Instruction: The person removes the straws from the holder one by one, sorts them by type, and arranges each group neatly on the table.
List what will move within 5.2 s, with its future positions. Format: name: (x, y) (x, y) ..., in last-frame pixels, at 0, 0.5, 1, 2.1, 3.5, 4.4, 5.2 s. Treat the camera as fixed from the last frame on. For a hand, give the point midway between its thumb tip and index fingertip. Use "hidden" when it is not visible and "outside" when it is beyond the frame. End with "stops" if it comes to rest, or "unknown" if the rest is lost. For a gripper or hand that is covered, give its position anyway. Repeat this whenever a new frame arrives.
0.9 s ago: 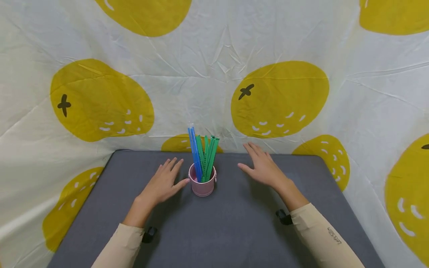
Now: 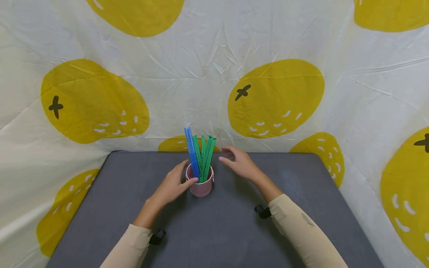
green wrapped straw: (208, 162) (208, 162) (207, 164) (211, 158) (236, 156) (227, 182) (223, 194)
right hand: (224, 154) (218, 153) (214, 155) (216, 143) (244, 138) (233, 163) (228, 177)

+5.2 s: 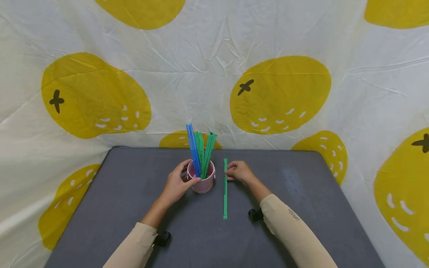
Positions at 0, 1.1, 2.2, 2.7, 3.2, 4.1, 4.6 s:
green wrapped straw: (208, 159) (208, 159) (208, 159) (208, 158) (209, 158) (218, 146) (224, 139)
right hand: (230, 172) (227, 175) (222, 150) (216, 146) (216, 144) (224, 128) (232, 116)

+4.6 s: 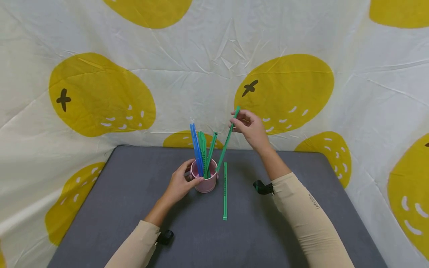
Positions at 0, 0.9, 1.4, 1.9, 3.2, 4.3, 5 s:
green wrapped straw: (227, 141) (240, 153) (238, 172) (236, 185) (232, 191) stops
right hand: (236, 117) (247, 132) (243, 149) (241, 162) (237, 171) (237, 171) (233, 155)

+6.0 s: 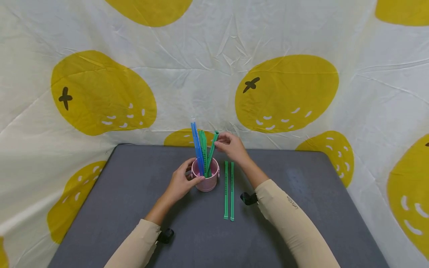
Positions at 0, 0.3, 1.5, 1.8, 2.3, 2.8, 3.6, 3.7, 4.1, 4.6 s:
green wrapped straw: (211, 154) (211, 154) (224, 145) (226, 142) (233, 138) (245, 140) (243, 177) (243, 181) (242, 188) (239, 192)
right hand: (219, 141) (221, 140) (234, 124) (237, 120) (246, 116) (255, 118) (248, 152) (248, 156) (245, 164) (242, 170)

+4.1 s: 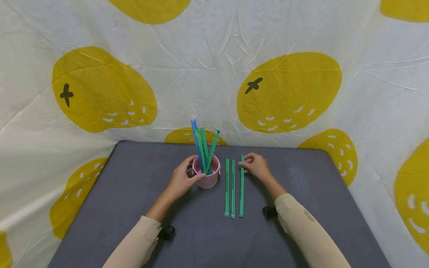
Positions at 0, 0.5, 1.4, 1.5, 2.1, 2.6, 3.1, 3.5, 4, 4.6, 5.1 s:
green wrapped straw: (212, 153) (212, 153) (212, 153) (212, 153) (212, 153) (212, 153) (212, 153) (212, 153) (213, 151) (223, 138) (246, 123)
right hand: (246, 162) (242, 167) (244, 169) (244, 169) (244, 168) (238, 157) (224, 146) (218, 142) (220, 138) (232, 119) (261, 104)

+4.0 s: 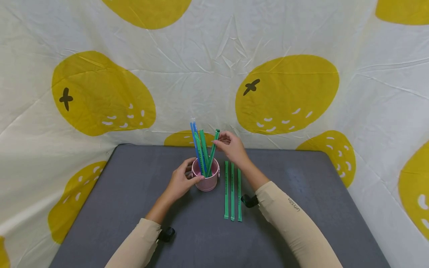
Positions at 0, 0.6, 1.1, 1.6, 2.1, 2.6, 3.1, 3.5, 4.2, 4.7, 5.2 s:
green wrapped straw: (212, 153) (222, 140) (244, 125) (254, 142) (252, 168) (249, 186) (247, 190) stops
right hand: (219, 140) (231, 121) (259, 106) (265, 122) (260, 144) (254, 163) (251, 169) stops

